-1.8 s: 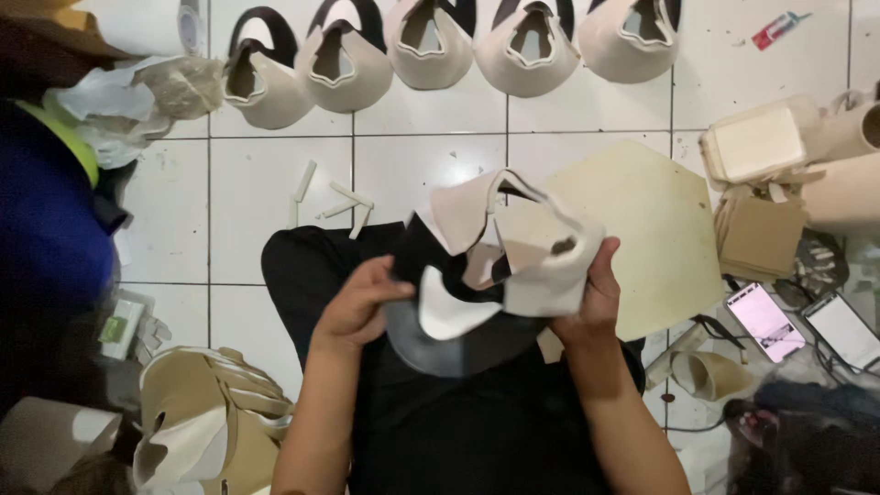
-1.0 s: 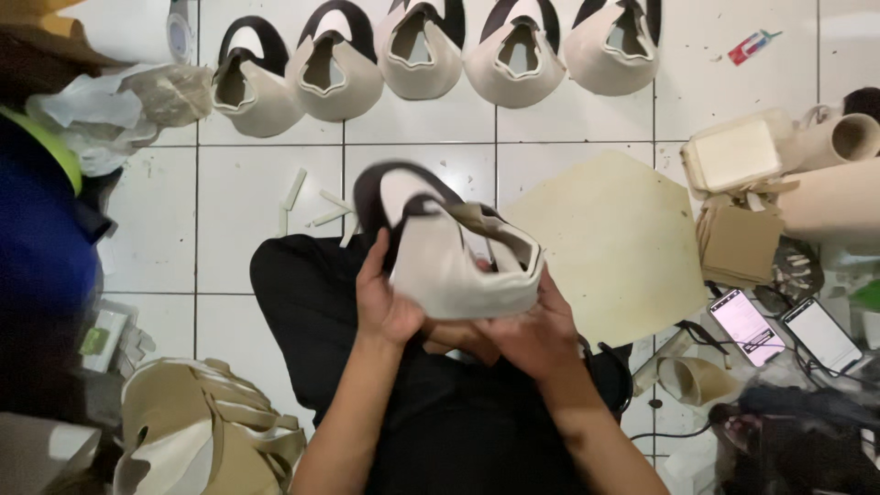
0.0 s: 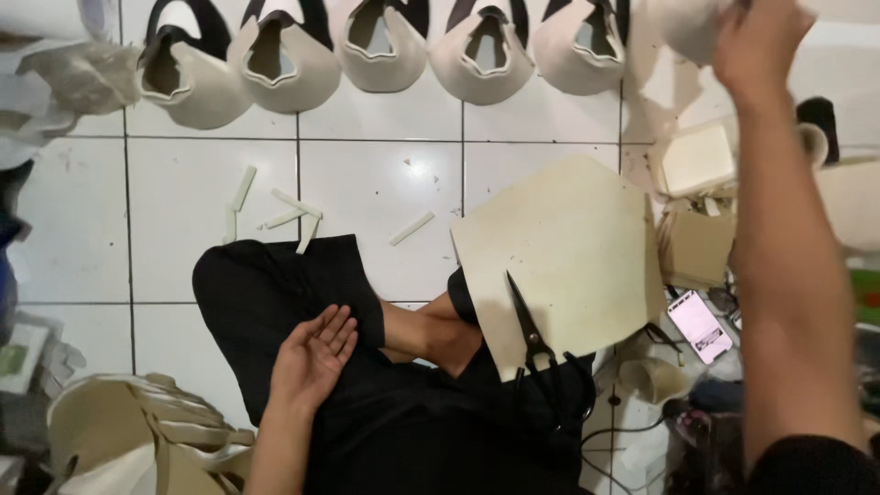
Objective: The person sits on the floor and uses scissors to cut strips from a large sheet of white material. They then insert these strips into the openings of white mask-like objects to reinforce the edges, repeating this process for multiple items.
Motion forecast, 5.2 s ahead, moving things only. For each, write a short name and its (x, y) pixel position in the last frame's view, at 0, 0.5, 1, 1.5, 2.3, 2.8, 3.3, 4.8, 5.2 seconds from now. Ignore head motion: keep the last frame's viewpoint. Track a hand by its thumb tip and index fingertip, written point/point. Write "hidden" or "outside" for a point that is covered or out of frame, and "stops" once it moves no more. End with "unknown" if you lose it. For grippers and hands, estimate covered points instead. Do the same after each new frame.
black and white shoe upper: (571, 154) (637, 64) (641, 129) (641, 129) (641, 129) (641, 129) hidden hidden hidden
black scissors: (536, 346) (536, 346) (511, 359) (549, 360) (544, 360) (566, 358) (537, 428) (510, 397) (511, 405)
short foam strip: (411, 228) (411, 228) (411, 226) (416, 226) (246, 179) (286, 230) stops
left hand: (324, 329)/(338, 317) (360, 298)/(367, 296) (408, 248)/(404, 249) (408, 241)/(400, 228) (257, 208)/(249, 192) (409, 277)/(404, 268) (490, 334)/(472, 280) (493, 346)/(491, 321) (490, 340)/(487, 313)

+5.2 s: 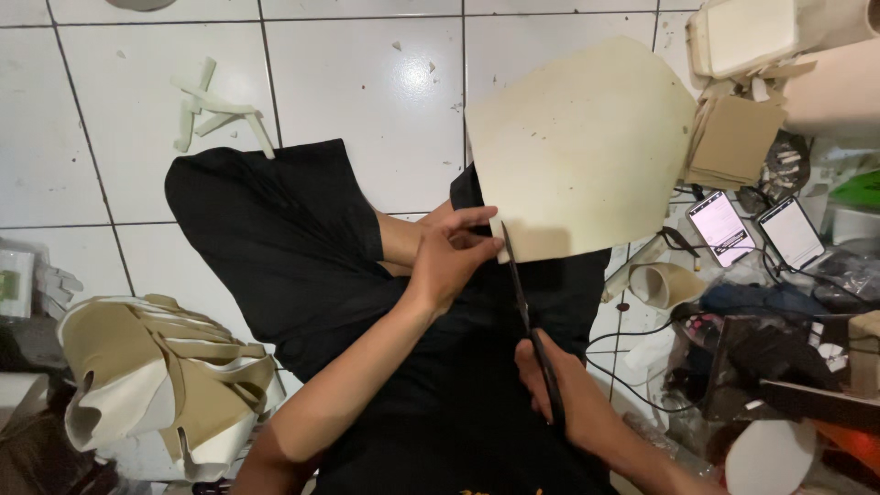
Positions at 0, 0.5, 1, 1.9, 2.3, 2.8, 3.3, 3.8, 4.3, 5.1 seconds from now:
black scissors: (525, 313) (522, 307) (515, 289) (510, 256) (523, 249) (506, 231) (502, 212) (496, 190) (493, 175) (492, 155)
large cream foam sheet: (577, 154) (575, 152) (575, 155) (580, 151) (579, 148) (576, 143) (579, 141) stops
long foam strip: hidden hidden hidden (493, 239) (496, 233) (487, 225) (490, 222) (480, 212) (476, 191) (476, 189)
left hand: (501, 247)/(496, 218) (497, 241)/(491, 212) (487, 224)/(475, 195) (494, 213)/(477, 179) (481, 194)/(468, 164) (488, 194)/(469, 160) (483, 180)/(465, 150) (481, 165)/(459, 134) (474, 144)/(452, 114) (472, 129)/(455, 99)
right hand: (523, 362)/(519, 365) (525, 392)/(521, 359) (522, 374)/(513, 344) (506, 282)/(504, 315) (531, 257)/(517, 315) (501, 249)/(502, 299) (496, 226)/(502, 283) (506, 204)/(499, 272) (497, 187)/(490, 251) (492, 168)/(496, 236)

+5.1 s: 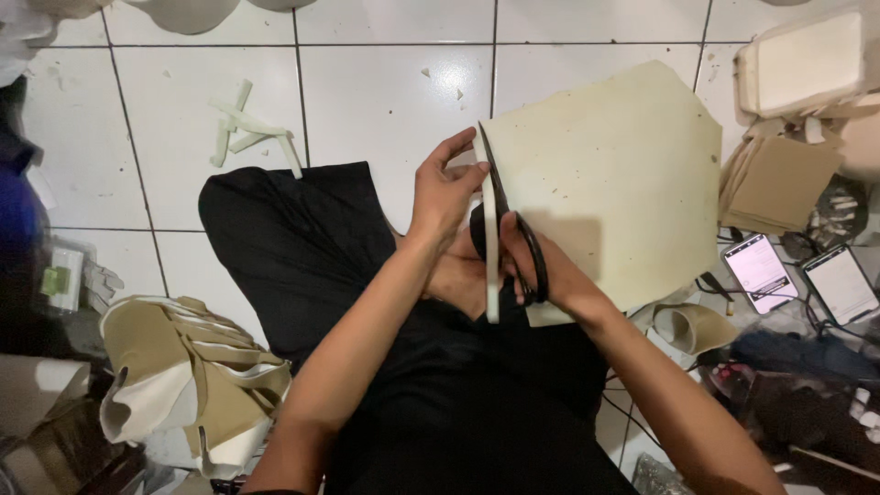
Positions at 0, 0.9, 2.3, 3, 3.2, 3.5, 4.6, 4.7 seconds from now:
black scissors: (503, 212) (478, 262) (593, 319) stops
large cream foam sheet: (605, 190) (617, 205) stops
long foam strip: (491, 231) (419, 239) (440, 357) (495, 363) (529, 315) (535, 266) (584, 275) (501, 326)
white and tan shoe upper: (151, 377) (151, 377) (151, 377) (23, 405) (227, 222) (498, 320) (408, 319) (366, 330)
left hand: (490, 172)/(476, 140) (424, 193)/(417, 174) (437, 327)/(437, 305) (31, 409)/(12, 452) (187, 305)/(192, 274) (484, 297)/(465, 289) (428, 310)/(435, 273) (440, 328)/(442, 279)
right hand: (505, 218)/(507, 283) (477, 323)/(497, 296) (463, 332)/(453, 292) (495, 297)/(485, 308) (499, 305)/(500, 286) (452, 326)/(457, 227) (596, 292)/(596, 254) (535, 330)/(523, 307)

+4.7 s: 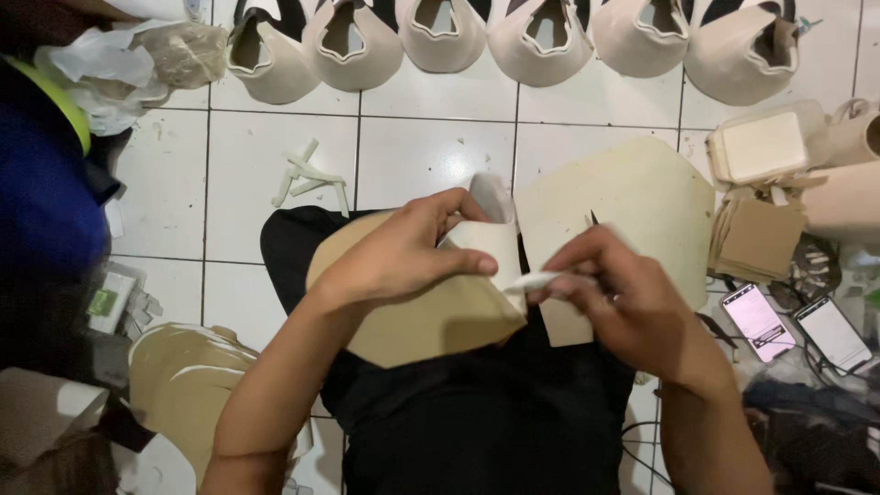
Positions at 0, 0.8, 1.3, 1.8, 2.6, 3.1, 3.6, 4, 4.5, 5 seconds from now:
long foam strip: (543, 282) (556, 296) (555, 300) (556, 322) (557, 310) (558, 310) (570, 317) (574, 317) (568, 318) (561, 306)
white and tan shoe upper: (433, 289) (445, 252) (451, 244) (483, 285) (490, 289) (484, 292) (499, 281) (504, 282) (508, 293) (513, 296)
left hand: (499, 274)/(499, 243) (515, 321)/(519, 290) (504, 297)/(511, 286) (500, 331)/(517, 315) (512, 326)/(523, 320) (526, 315)/(527, 311) (529, 314)/(525, 304) (526, 315)/(530, 308) (533, 335)/(540, 314) (529, 317)/(533, 303)
right hand: (571, 281)/(560, 267) (529, 309)/(539, 301) (524, 338)/(523, 301) (510, 345)/(537, 333) (520, 335)/(540, 313) (523, 335)/(541, 313) (544, 336)/(572, 338) (541, 346)/(557, 333) (545, 339)/(566, 328) (543, 326)/(550, 318)

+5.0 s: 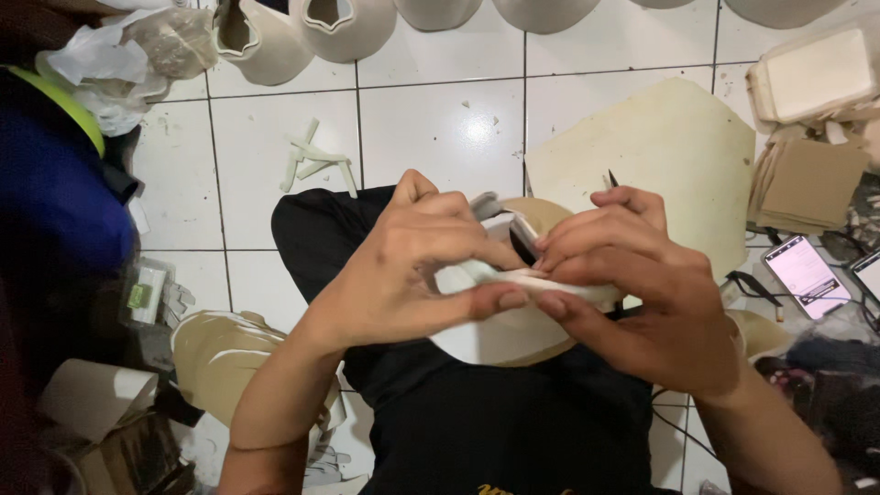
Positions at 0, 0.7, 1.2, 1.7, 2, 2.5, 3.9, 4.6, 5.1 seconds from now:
black scissors: (613, 180) (613, 180) (613, 180) (613, 180) (613, 180) (613, 180) (647, 261) (550, 291) (542, 296)
long foam strip: (557, 289) (575, 324) (563, 308) (551, 297) (543, 285) (535, 305) (475, 184) (495, 205) (519, 206)
white and tan shoe upper: (502, 282) (512, 277) (504, 278) (512, 288) (505, 284) (493, 297) (493, 254) (468, 243) (476, 253)
left hand: (521, 303)/(525, 288) (509, 333)/(518, 317) (511, 317)/(506, 312) (508, 312)/(520, 298) (490, 317)/(516, 285) (483, 330)/(493, 323) (425, 219)/(432, 214) (445, 231)/(442, 227) (467, 238)/(465, 229)
right hand: (538, 311)/(546, 303) (530, 368)/(540, 347) (522, 338)/(523, 326) (517, 327)/(524, 309) (532, 316)/(531, 300) (529, 341)/(530, 329) (612, 325)/(660, 298) (552, 353)/(563, 285) (536, 371)/(548, 305)

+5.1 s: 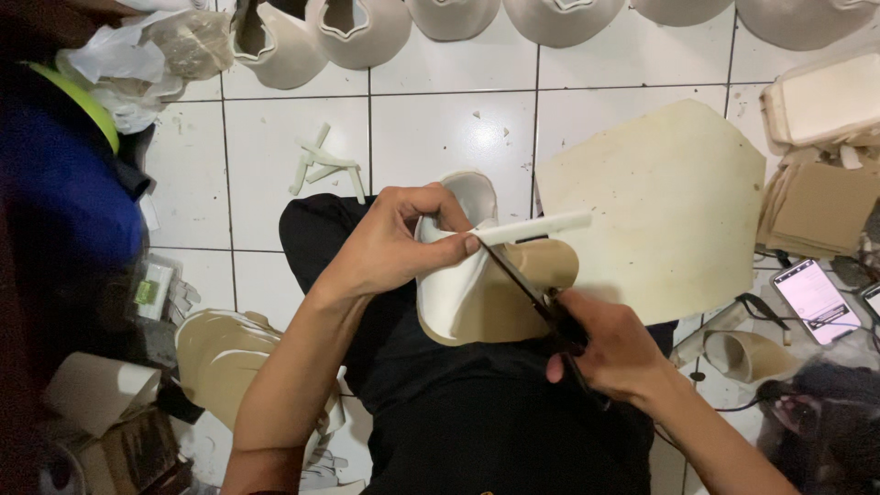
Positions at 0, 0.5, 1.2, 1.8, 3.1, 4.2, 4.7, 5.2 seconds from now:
black scissors: (547, 311) (636, 256) (682, 341) stops
long foam strip: (531, 228) (564, 132) stops
white and tan shoe upper: (484, 268) (410, 222) (507, 276) (480, 234) (536, 251) (510, 214) (492, 218) (486, 215)
left hand: (475, 253)/(473, 244) (410, 198)/(383, 214) (389, 413)/(405, 186) (420, 234)/(433, 187) (446, 235)/(469, 206) (408, 212)/(461, 187) (432, 216)/(457, 193) (464, 229)/(457, 195)
right hand: (539, 387)/(553, 319) (627, 305)/(658, 300) (594, 238)/(565, 238) (583, 324)/(548, 211) (671, 202)/(616, 188) (604, 237)/(565, 200) (575, 243)/(541, 217) (479, 240)/(457, 209)

